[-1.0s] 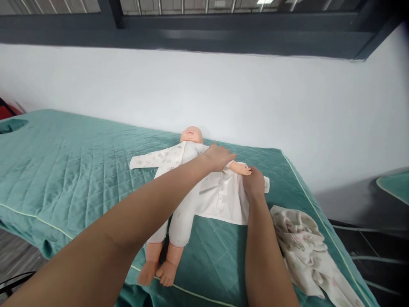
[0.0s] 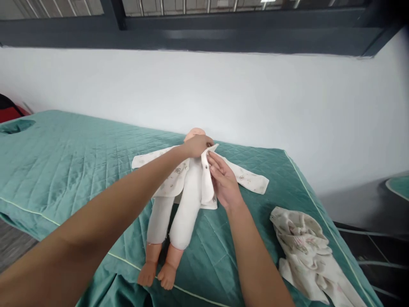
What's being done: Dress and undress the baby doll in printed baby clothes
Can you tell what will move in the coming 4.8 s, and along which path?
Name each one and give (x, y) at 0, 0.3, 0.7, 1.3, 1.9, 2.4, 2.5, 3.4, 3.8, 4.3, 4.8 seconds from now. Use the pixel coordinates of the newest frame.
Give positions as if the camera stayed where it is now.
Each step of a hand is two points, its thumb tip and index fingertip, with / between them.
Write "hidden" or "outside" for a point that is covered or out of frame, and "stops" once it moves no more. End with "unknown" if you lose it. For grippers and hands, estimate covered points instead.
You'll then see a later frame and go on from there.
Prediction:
baby doll: (185, 193) (185, 193) (185, 193) (185, 193) (185, 193) (185, 193) (185, 193) (185, 193) (184, 186) (188, 174) (183, 170)
printed baby shirt: (201, 171) (194, 176) (192, 171) (185, 170) (189, 168) (188, 170) (188, 169) (186, 172) (191, 165) (197, 159) (198, 159)
left hand: (210, 149)/(210, 151) (209, 163)/(212, 152) (196, 140)/(198, 137) (151, 184)/(153, 183) (160, 195)/(162, 194) (154, 195)/(152, 200) (156, 195)/(155, 196) (153, 180)/(156, 177) (175, 153)/(183, 155) (182, 149)/(188, 149) (157, 143)/(163, 141)
right hand: (210, 164)/(208, 152) (199, 172)/(193, 168) (202, 170)/(199, 173) (187, 183)/(190, 168) (209, 203)/(212, 190) (212, 207)/(212, 202) (208, 203)/(209, 191) unknown

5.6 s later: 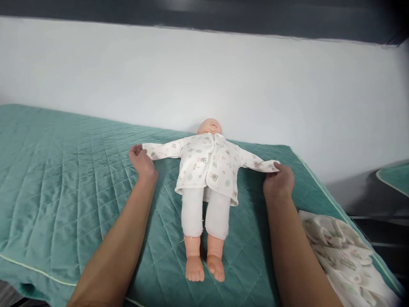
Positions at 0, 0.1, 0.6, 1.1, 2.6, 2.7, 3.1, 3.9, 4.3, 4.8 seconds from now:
printed baby shirt: (208, 162) (208, 162) (207, 154) (208, 154) (217, 157) (218, 158) (220, 157) (223, 151) stops
left hand: (146, 150)/(138, 144) (150, 150)/(139, 140) (208, 179)/(208, 172) (201, 173)/(207, 172) (199, 165)/(199, 148) (200, 165)/(200, 148) (199, 164)/(198, 148) (191, 160)/(192, 150) (193, 161)/(195, 152) (194, 161)/(195, 151)
right hand: (274, 162)/(282, 158) (270, 162)/(288, 156) (210, 183)/(213, 160) (221, 172)/(223, 161) (210, 192)/(213, 172) (210, 193)/(213, 173) (239, 166)/(239, 167) (232, 166)/(234, 164) (231, 169)/(233, 161) (231, 169)/(232, 159)

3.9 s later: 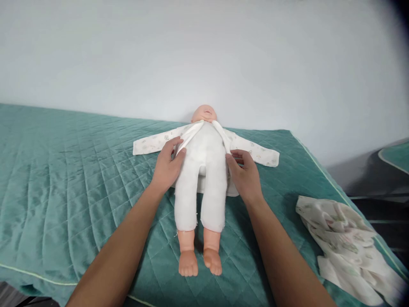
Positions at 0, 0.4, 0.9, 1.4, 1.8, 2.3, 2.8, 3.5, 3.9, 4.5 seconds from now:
printed baby shirt: (217, 139) (216, 139) (217, 143) (233, 252) stops
printed baby pants: (343, 243) (343, 243) (343, 243) (343, 243) (324, 223) (330, 241) hidden (119, 298) outside (167, 265)
left hand: (183, 150)/(184, 140) (185, 151)/(188, 142) (187, 152)/(188, 140) (142, 204)/(146, 194) (157, 246)/(165, 229) unknown
right hand: (228, 154)/(230, 152) (227, 157)/(229, 149) (227, 157)/(228, 147) (317, 234)/(325, 215) (354, 248)/(379, 246) outside/(399, 288) unknown

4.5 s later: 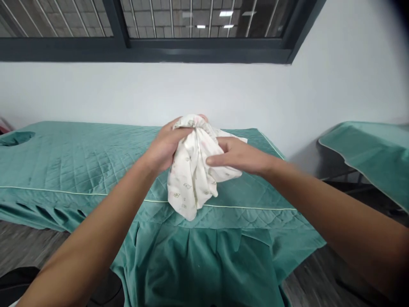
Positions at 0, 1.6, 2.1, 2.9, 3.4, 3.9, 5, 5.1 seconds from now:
printed baby pants: (194, 165) (184, 181) (183, 183) (193, 178) (197, 172) (202, 179) (202, 195) (202, 195)
left hand: (198, 128)/(200, 126) (192, 147)/(194, 149) (188, 154)/(191, 155) (210, 142)/(211, 139) (212, 151)/(211, 144) (208, 161)/(210, 157) (208, 170)/(210, 168) (208, 171)/(210, 169)

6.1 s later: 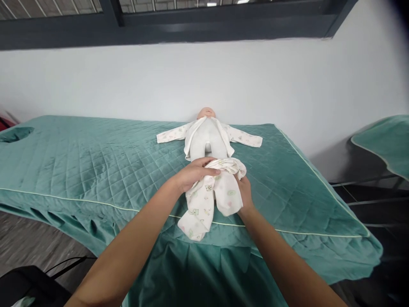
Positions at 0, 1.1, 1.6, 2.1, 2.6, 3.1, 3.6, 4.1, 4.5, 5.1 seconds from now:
baby doll: (208, 148) (208, 138) (210, 132) (207, 130) stops
printed baby pants: (212, 192) (212, 175) (212, 168) (207, 167) (205, 165) (204, 166) (208, 164) (207, 164) (209, 164) (211, 160)
left hand: (223, 172)/(225, 162) (215, 153)/(220, 147) (217, 144)/(221, 141) (207, 148)/(208, 144) (207, 145)/(206, 146) (202, 139)/(201, 142) (210, 153)/(211, 149) (203, 141)/(205, 143) (208, 151)/(209, 150) (210, 155)/(211, 151)
right hand: (230, 168)/(226, 165) (227, 153)/(225, 155) (229, 147)/(227, 148) (222, 151)/(225, 147) (203, 146)/(209, 147) (203, 152)/(204, 149) (212, 136)/(216, 144) (211, 142)/(207, 143) (212, 135)/(206, 141) (212, 139)/(209, 142)

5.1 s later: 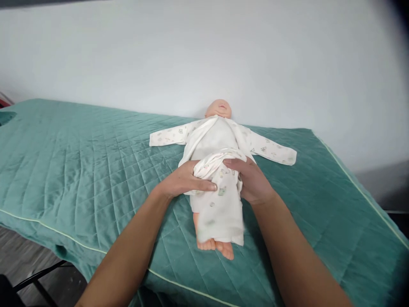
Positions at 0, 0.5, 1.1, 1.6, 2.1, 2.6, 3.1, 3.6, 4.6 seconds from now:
printed baby pants: (217, 195) (210, 195) (215, 193) (217, 213) (218, 245) (207, 236) (206, 227) (203, 206) (206, 202)
left hand: (215, 187)/(218, 175) (203, 158)/(211, 162) (208, 169)/(216, 168) (215, 216)/(218, 195) (210, 270)/(206, 234) (189, 254)/(188, 233) (183, 226)/(186, 228) (180, 186)/(182, 189) (173, 161)/(174, 162)
right hand: (222, 160)/(217, 162) (208, 198)/(200, 180) (212, 171)/(205, 162) (218, 200)/(204, 186) (212, 219)/(210, 207) (205, 222)/(210, 212) (211, 234)/(205, 210) (204, 201)/(193, 187) (240, 149)/(240, 148)

